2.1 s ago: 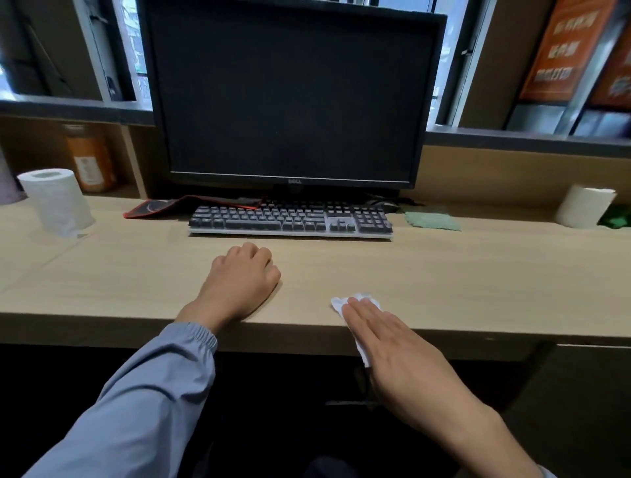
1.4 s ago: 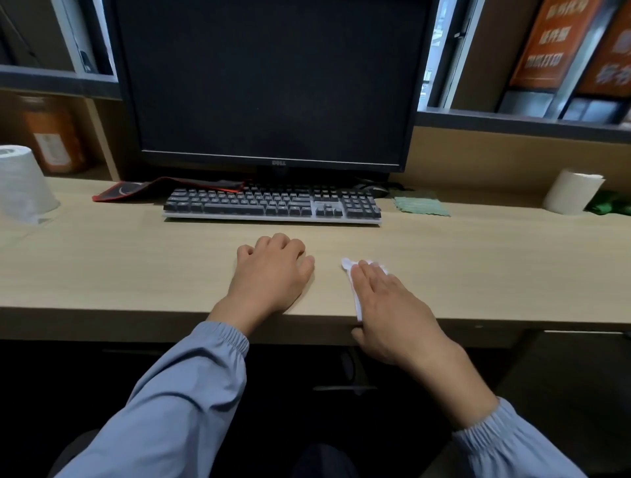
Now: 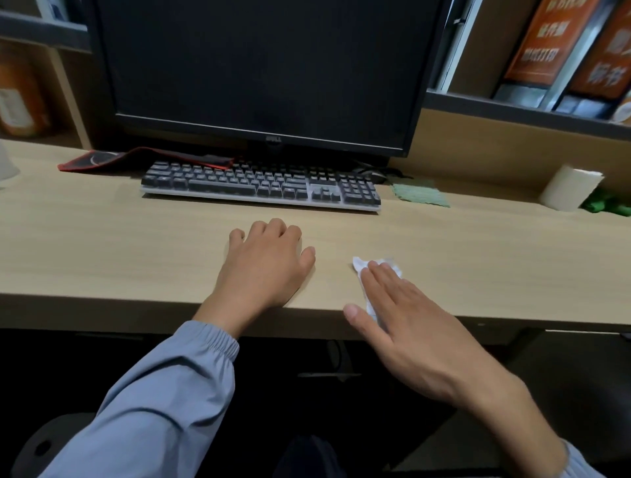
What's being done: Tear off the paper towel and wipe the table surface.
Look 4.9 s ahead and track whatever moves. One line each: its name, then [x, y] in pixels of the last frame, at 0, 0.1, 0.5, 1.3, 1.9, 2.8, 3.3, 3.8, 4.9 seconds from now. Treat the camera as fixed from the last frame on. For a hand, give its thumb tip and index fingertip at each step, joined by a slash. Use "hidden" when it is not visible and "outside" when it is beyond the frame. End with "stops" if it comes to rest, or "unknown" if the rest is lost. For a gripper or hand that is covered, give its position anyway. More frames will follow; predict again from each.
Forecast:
crumpled white paper towel: [374, 273] [367, 260] [343, 219] [338, 211] [377, 218] [404, 284] [418, 284] [406, 250] [382, 185]
left hand: [308, 245]/[294, 239] [308, 244]/[294, 239] [308, 245]/[294, 239] [306, 243]/[294, 236] [306, 243]/[296, 236] [307, 246]/[295, 242] [319, 240]/[308, 238] [373, 235]/[360, 222] [370, 238]/[359, 229]
right hand: [350, 309]/[359, 259] [347, 290]/[352, 252] [320, 231]/[333, 215] [318, 220]/[330, 208] [364, 227]/[367, 217] [418, 333]/[403, 284] [424, 328]/[403, 272] [411, 267]/[401, 240] [386, 191]/[378, 187]

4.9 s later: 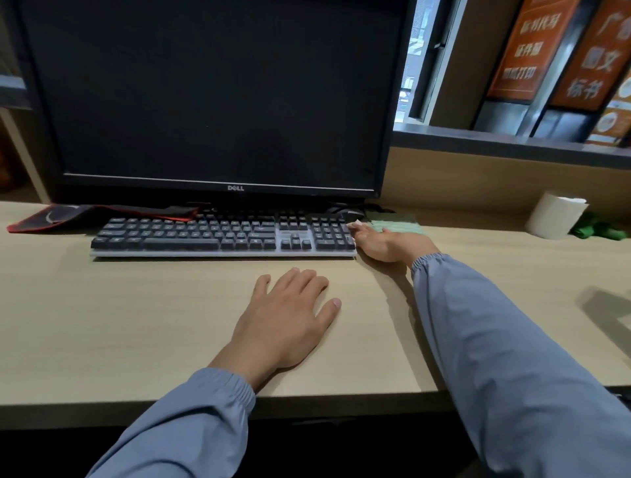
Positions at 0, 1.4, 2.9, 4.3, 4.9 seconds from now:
crumpled white paper towel: [357, 226] [368, 252] [386, 328] [441, 360] [429, 331]
right hand: [360, 233]/[354, 227] [375, 269]/[364, 253] [372, 371]/[380, 315] [489, 423]/[452, 367] [438, 379]/[423, 327]

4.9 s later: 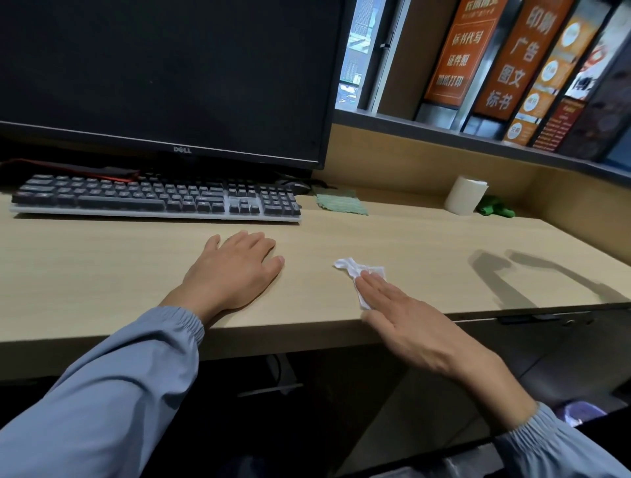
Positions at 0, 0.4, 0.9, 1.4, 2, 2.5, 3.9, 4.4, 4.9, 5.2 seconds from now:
crumpled white paper towel: [361, 273] [341, 244] [325, 216] [328, 216] [324, 213] [342, 214] [351, 223] [356, 218] [368, 234] [387, 260]
right hand: [366, 309]/[357, 273] [341, 266]/[339, 250] [320, 224]/[325, 214] [326, 229]/[324, 219] [325, 218]/[330, 211] [341, 220]/[344, 210] [361, 224]/[345, 217] [368, 220]/[351, 214] [382, 239]/[359, 228] [398, 270]/[376, 256]

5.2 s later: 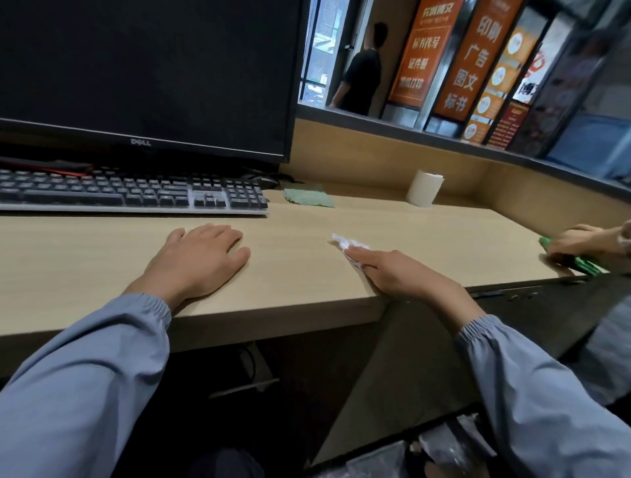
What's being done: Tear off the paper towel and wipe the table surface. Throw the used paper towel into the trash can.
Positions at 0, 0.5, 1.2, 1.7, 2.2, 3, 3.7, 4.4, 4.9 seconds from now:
crumpled white paper towel: [351, 246] [359, 271] [321, 252] [319, 211] [309, 211] [237, 281] [67, 359] outside outside
left hand: [245, 242]/[240, 231] [246, 244]/[240, 234] [246, 244]/[241, 233] [246, 244]/[239, 229] [246, 243]/[240, 232] [198, 255]/[209, 247] [14, 370]/[18, 364] outside outside
right hand: [361, 256]/[341, 244] [371, 303]/[350, 272] [328, 279]/[319, 255] [314, 219]/[312, 212] [301, 224]/[303, 216] [265, 324]/[230, 280] [110, 324]/[58, 309] outside outside

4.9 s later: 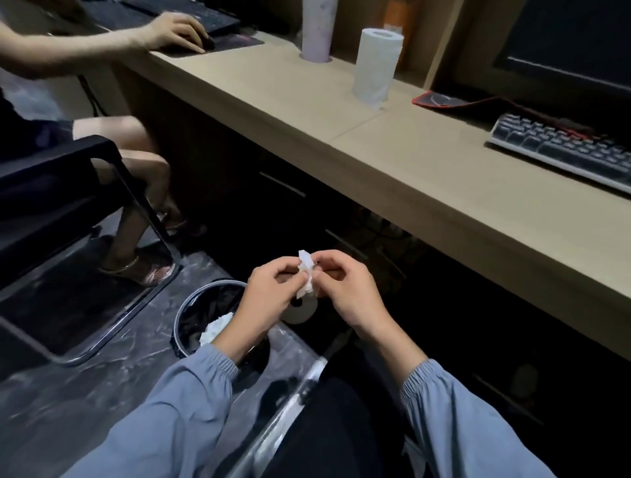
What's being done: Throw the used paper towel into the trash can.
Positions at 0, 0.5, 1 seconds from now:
crumpled white paper towel: [306, 273] [255, 292] [219, 297]
left hand: [308, 273]/[312, 265] [255, 298]/[254, 291] [212, 307]/[213, 299]
right hand: [315, 274]/[309, 262] [265, 296]/[258, 288] [240, 301]/[230, 300]

